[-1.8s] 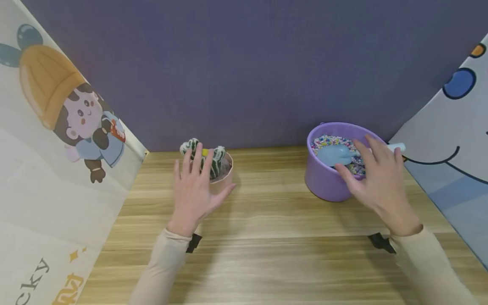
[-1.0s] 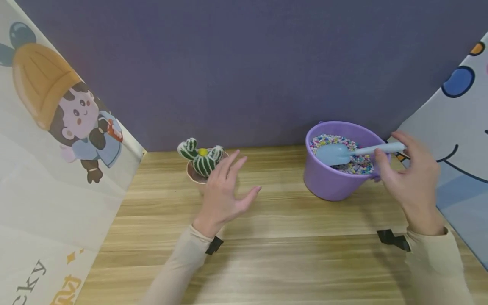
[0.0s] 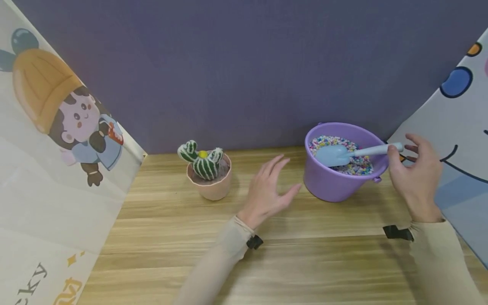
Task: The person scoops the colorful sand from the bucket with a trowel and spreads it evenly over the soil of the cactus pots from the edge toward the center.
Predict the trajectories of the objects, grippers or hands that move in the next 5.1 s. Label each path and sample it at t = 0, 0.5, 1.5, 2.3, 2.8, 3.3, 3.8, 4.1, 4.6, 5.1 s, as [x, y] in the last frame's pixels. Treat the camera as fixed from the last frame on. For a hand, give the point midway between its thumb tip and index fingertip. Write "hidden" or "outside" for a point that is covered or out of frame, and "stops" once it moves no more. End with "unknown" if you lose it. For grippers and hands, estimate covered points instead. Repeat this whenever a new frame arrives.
light blue plastic trowel: [356, 152] [356, 152] [356, 153] [384, 153] [397, 151] [384, 154] [367, 155] stops
left hand: [298, 172] [310, 168] [325, 153] stops
right hand: [406, 139] [398, 143] [390, 148] [423, 142] [431, 135] [420, 144] [396, 149] stops

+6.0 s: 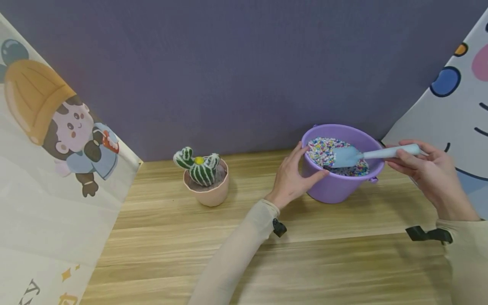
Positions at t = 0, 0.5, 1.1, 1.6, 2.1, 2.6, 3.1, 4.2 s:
light blue plastic trowel: [368, 155] [371, 153] [373, 150] [372, 148] [371, 148] [368, 147] [364, 147] [347, 151]
right hand: [403, 147] [407, 146] [413, 143] [415, 141] [414, 142] [409, 143] [404, 143] [386, 147]

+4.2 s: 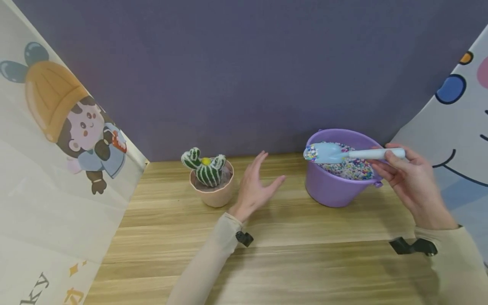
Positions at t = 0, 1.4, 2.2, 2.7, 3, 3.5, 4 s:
light blue plastic trowel: [352, 154] [327, 156] [308, 158] [294, 161] [286, 164] [272, 169] [261, 170]
left hand: [278, 164] [250, 166] [226, 173] [201, 175] [198, 175] [206, 174] [206, 175]
right hand: [391, 151] [366, 152] [345, 155] [328, 156] [317, 159] [300, 162] [287, 163]

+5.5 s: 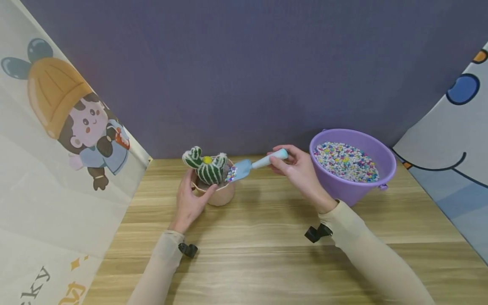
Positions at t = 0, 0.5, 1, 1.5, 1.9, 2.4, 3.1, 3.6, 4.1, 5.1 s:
light blue plastic trowel: [255, 165] [254, 164] [255, 165] [254, 164] [254, 164] [254, 165] [250, 165] [251, 166] [256, 167] [273, 161]
left hand: [207, 175] [206, 177] [206, 179] [207, 180] [208, 180] [210, 181] [209, 181] [212, 181] [207, 181] [197, 165]
right hand: [274, 154] [273, 154] [274, 153] [272, 152] [271, 152] [270, 153] [262, 152] [265, 154] [276, 153] [296, 146]

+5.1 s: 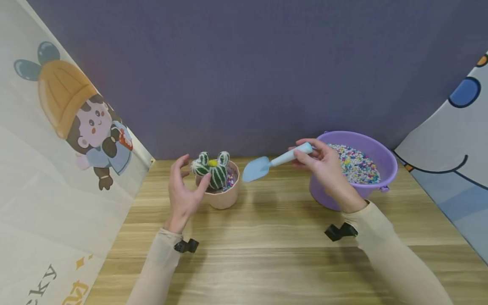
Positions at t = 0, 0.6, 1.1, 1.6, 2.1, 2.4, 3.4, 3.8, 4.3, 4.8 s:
light blue plastic trowel: [275, 162] [286, 158] [298, 154] [311, 147] [329, 137] [338, 136] [359, 138] [368, 144] [396, 143] [378, 146]
left hand: [200, 165] [209, 160] [231, 164] [259, 168] [280, 164] [289, 163] [323, 158] [328, 152] stops
right hand: [298, 148] [311, 145] [327, 141] [343, 134] [362, 126] [373, 125] [396, 132] [402, 134] [432, 131] unknown

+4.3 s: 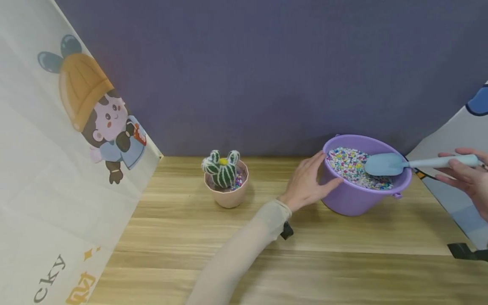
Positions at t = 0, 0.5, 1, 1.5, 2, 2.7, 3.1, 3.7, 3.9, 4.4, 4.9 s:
light blue plastic trowel: [416, 164] [395, 165] [376, 166] [388, 164] [393, 163] [392, 156] [377, 155] [356, 157] [351, 157] [335, 157] [323, 160]

